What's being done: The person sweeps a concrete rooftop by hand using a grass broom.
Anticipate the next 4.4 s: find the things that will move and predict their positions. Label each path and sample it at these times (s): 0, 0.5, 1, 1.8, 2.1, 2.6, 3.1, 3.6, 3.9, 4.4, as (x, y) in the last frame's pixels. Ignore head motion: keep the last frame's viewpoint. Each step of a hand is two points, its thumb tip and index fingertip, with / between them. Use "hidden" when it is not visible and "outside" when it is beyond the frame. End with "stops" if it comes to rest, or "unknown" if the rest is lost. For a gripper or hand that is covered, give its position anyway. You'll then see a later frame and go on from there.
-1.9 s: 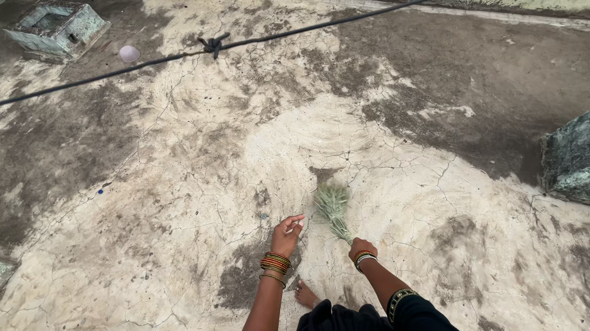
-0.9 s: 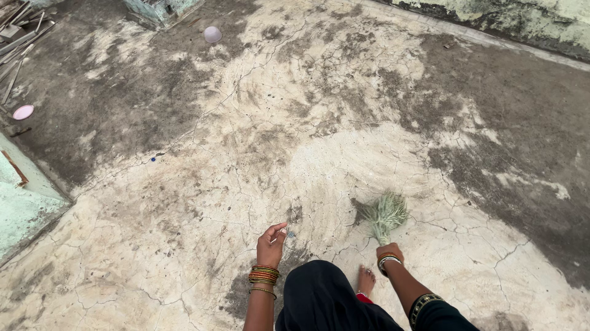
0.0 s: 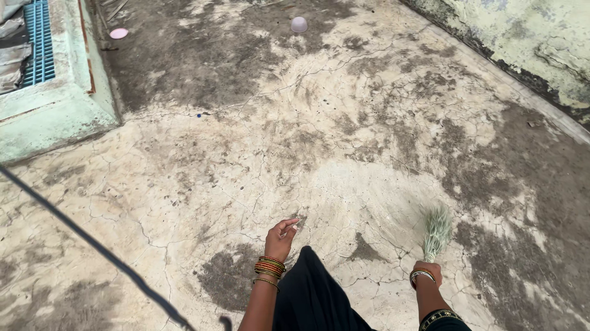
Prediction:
green grass broom: (435, 235) (326, 226) (265, 273) (308, 249) (303, 238) (316, 229) outside (285, 285) (266, 229) outside
left hand: (295, 228)/(298, 220) (256, 267)/(255, 258) outside outside outside outside outside outside outside outside
right hand: (420, 261)/(423, 270) (341, 255)/(352, 246) (318, 307)/(314, 298) (342, 277)/(336, 261) (366, 272)/(351, 265) (351, 255)/(340, 247) (317, 318)/(303, 320) (329, 275)/(317, 272) (296, 271)/(287, 263) outside

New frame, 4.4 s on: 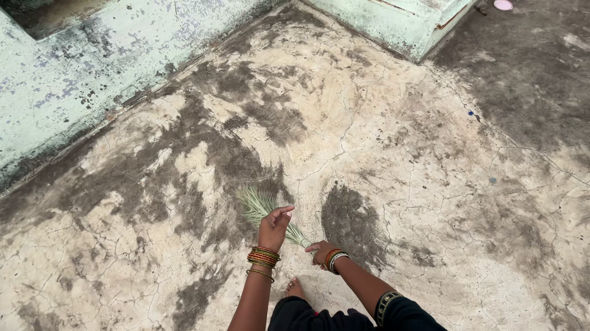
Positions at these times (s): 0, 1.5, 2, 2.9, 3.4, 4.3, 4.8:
green grass broom: (265, 211) (291, 163) (395, 117) (355, 113) (365, 89) (370, 77) (364, 43)
left hand: (288, 215)/(293, 209) (263, 142)/(266, 137) (286, 120)/(289, 116) (304, 87)/(307, 84) (312, 66)/(315, 64) (289, 51)/(292, 42) (301, 97)/(313, 98)
right hand: (314, 262)/(306, 252) (316, 191)/(311, 187) (362, 149)/(363, 152) (369, 138)/(365, 137) (348, 118)/(348, 117) (356, 93)/(356, 92) (344, 72)/(345, 69)

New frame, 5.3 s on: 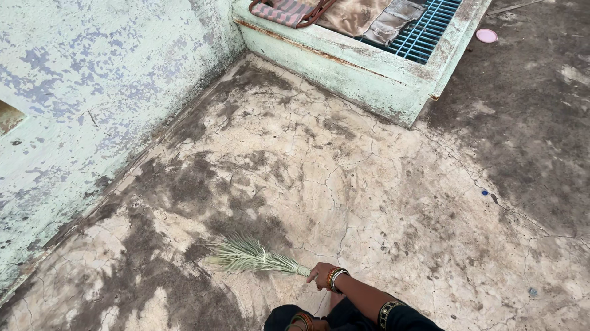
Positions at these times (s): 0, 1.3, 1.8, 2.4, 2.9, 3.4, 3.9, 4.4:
green grass broom: (261, 258) (246, 167) (380, 173) (291, 120) (367, 127) (381, 92) (319, 87) (391, 88)
left hand: (319, 316)/(331, 317) (275, 150)/(279, 147) (266, 145)/(271, 142) (272, 130)/(277, 128) (288, 108)/(293, 107) (304, 81)/(309, 82) (314, 54)/(318, 57) (323, 37)/(328, 41)
right hand: (316, 285)/(306, 281) (294, 206)/(286, 201) (364, 206)/(365, 201) (307, 164)/(303, 158) (370, 157)/(371, 153) (356, 119)/(356, 117) (328, 109)/(326, 107) (369, 105)/(370, 107)

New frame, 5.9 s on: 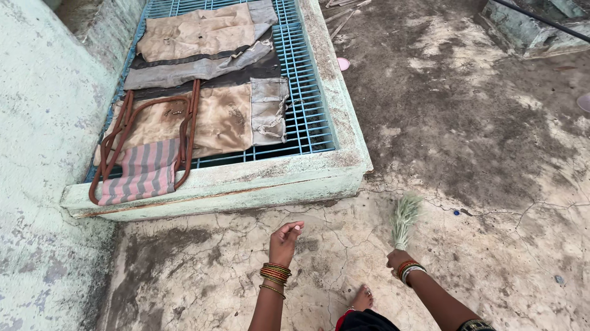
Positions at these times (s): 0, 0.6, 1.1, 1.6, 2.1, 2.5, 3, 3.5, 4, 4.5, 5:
green grass broom: (404, 222) (320, 250) (432, 211) (421, 245) (509, 254) (571, 309) (459, 245) (537, 329) outside (471, 261) (495, 247)
left hand: (298, 227)/(302, 223) (319, 216)/(318, 203) (338, 210)/(340, 202) (405, 209)/(410, 203) (427, 223)/(432, 219) (422, 220)/(427, 219) (406, 213)/(412, 211) (433, 237)/(439, 237) (432, 237)/(438, 236) (412, 240)/(418, 238) (426, 238)/(433, 238)
right hand: (385, 261)/(381, 254) (358, 277)/(348, 271) (429, 244)/(426, 238) (468, 302)/(458, 291) (506, 312)/(517, 298) (492, 320)/(506, 330) (432, 270)/(433, 276) outside outside (424, 280)/(426, 284) (455, 313)/(473, 315)

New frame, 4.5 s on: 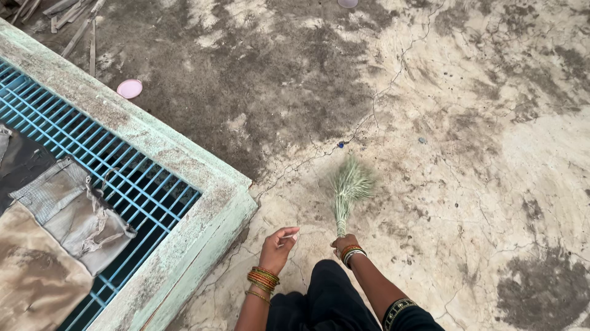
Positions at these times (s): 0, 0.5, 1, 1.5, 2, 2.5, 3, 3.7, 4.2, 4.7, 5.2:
green grass broom: (346, 196) (349, 174) (381, 232) (423, 297) outside (439, 305) (357, 204) (471, 223) (372, 169) (460, 189) (477, 205)
left hand: (296, 237)/(299, 230) (304, 225)/(308, 219) (311, 259)/(314, 247) (313, 321)/(319, 314) (302, 324)/(309, 318) (301, 254)/(296, 239) (347, 208)/(331, 192) (367, 161)/(359, 148) (357, 134)/(356, 120) (328, 120)/(327, 108) (365, 109)/(366, 102)
right hand: (332, 241)/(335, 241) (366, 247)/(375, 234) (386, 286)/(390, 287) outside outside outside (364, 283)/(373, 271) (448, 286)/(464, 286) (391, 228)/(399, 221) (447, 255)/(463, 260) (444, 231)/(448, 239)

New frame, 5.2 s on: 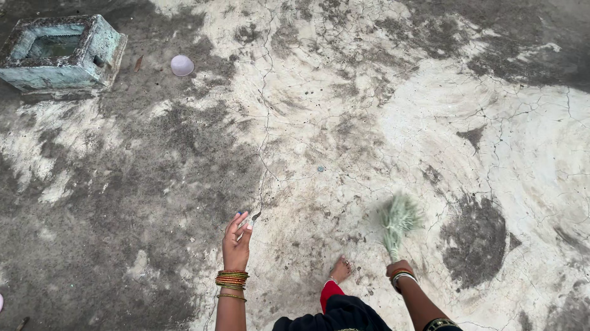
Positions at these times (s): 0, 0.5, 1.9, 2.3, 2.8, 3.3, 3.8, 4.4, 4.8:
green grass broom: (396, 225) (317, 189) (317, 123) (413, 119) (374, 104) (336, 101) (432, 117) (364, 81) (380, 78)
left hand: (250, 226)/(246, 213) (279, 177)/(276, 166) (297, 84)/(298, 76) (310, 80)/(314, 74) (317, 66)/(320, 63) (312, 72)/(314, 72) (315, 52)/(317, 52) (342, 47)/(345, 46) (350, 27)/(353, 28)
right hand: (386, 268)/(393, 272) (373, 235)/(372, 225) (357, 160)/(360, 151) (398, 158)/(408, 162) (369, 133)/(373, 136) (377, 132)/(376, 125) (413, 141)/(418, 150) (378, 111)/(381, 111) (387, 116)/(392, 114)

